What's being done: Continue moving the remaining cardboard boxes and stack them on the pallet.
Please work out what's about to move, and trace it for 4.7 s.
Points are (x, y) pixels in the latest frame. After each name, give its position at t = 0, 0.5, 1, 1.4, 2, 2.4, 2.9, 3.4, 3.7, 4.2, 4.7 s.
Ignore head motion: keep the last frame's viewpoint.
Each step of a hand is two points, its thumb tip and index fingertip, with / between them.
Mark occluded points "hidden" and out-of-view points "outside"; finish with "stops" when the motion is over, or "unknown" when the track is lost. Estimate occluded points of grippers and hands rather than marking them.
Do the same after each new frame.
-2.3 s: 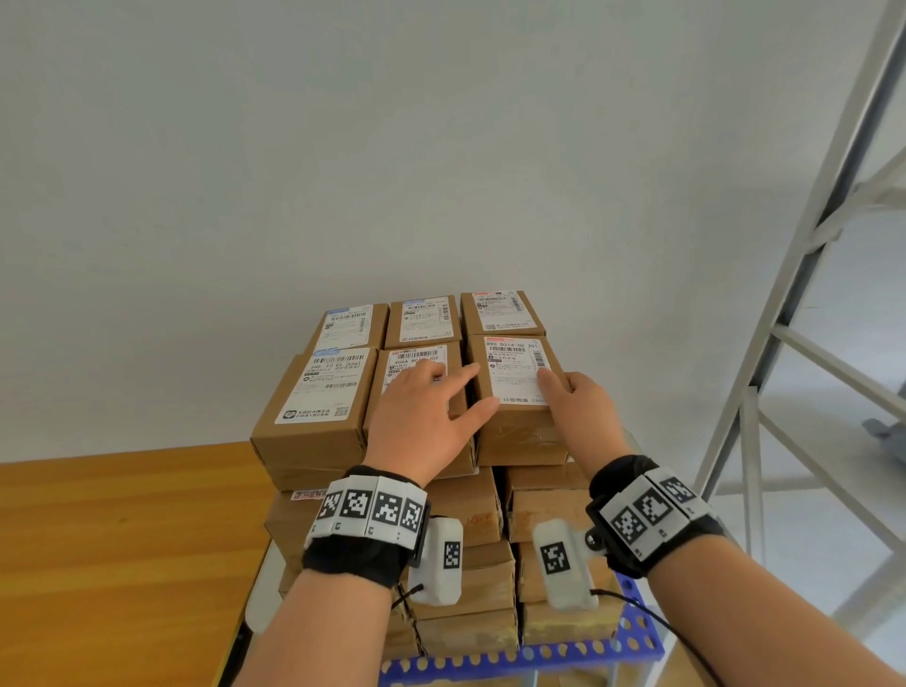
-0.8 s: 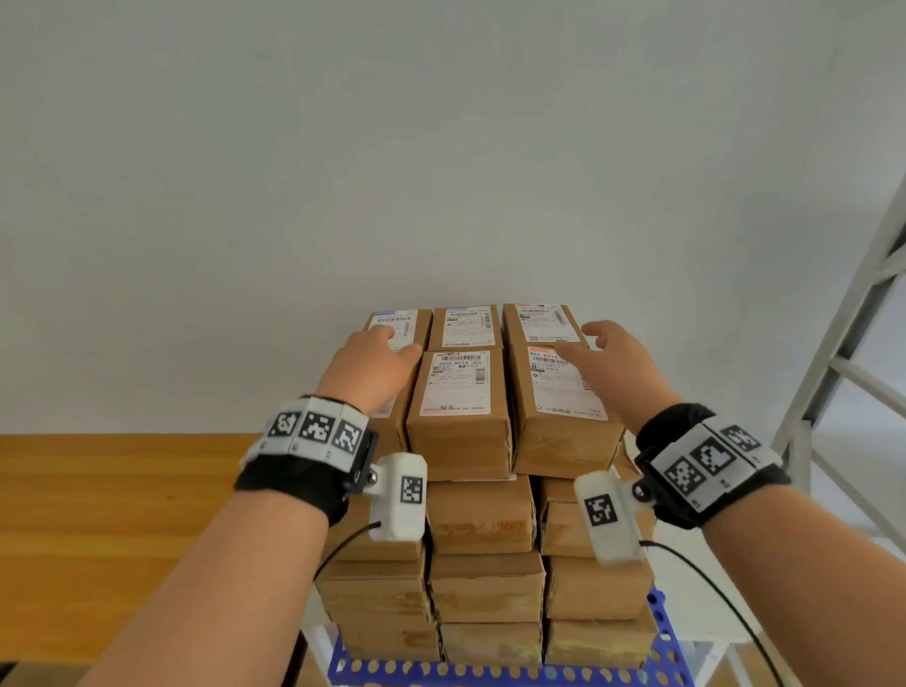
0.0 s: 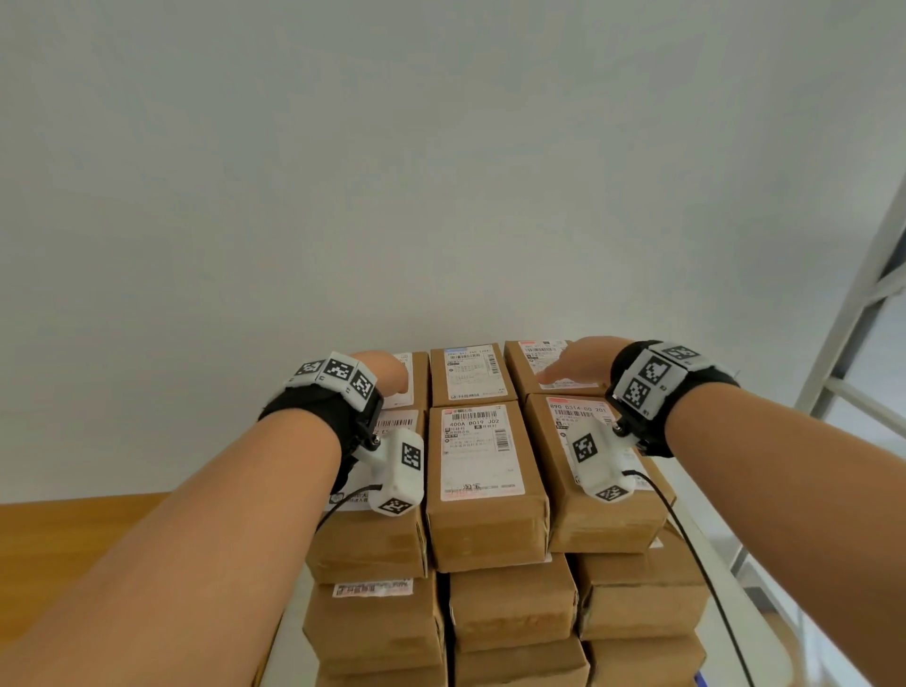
left hand: (401, 382)/(383, 376) (401, 378)/(380, 372) (412, 371)/(391, 375) (410, 407)/(387, 368) (331, 630)/(264, 571) (368, 646)/(315, 591) (369, 646)/(329, 607) outside/(294, 652) outside outside outside
right hand: (535, 375)/(562, 368) (539, 369)/(566, 363) (549, 354)/(566, 351) (599, 400)/(601, 370) (644, 621)/(637, 571) (688, 610)/(715, 548) (664, 602)/(668, 547) (673, 646)/(709, 590) (663, 679)/(676, 630) outside/(693, 636) outside/(689, 683)

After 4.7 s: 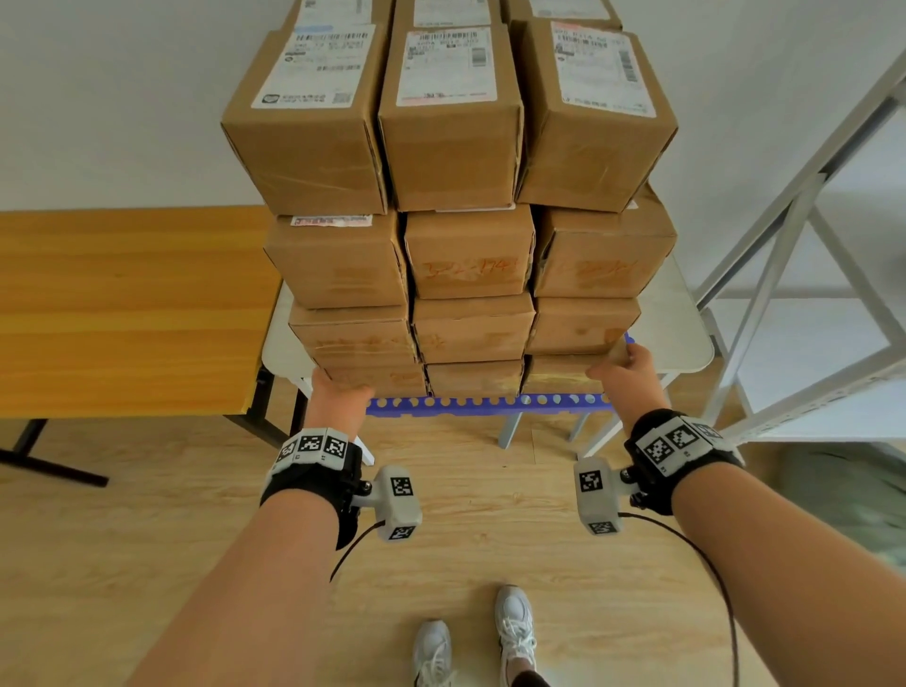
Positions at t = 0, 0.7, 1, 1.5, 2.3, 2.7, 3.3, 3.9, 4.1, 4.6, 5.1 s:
left hand: (365, 388)/(337, 376) (387, 403)/(358, 394) (433, 403)/(406, 365) (527, 318)/(531, 276) (598, 263)/(555, 225) (596, 262)/(550, 226) (637, 136)/(599, 68) (619, 187)/(564, 129) (615, 258)/(553, 219) (582, 305)/(519, 325) (585, 300)/(524, 335)
right hand: (594, 372)/(622, 347) (587, 368)/(627, 342) (608, 359)/(648, 336) (683, 296)/(705, 270) (639, 186)/(623, 152) (629, 185)/(596, 157) (637, 82)/(626, 24) (649, 90)/(650, 34) (679, 129)/(673, 96) (614, 229)/(607, 205) (602, 234)/(587, 204)

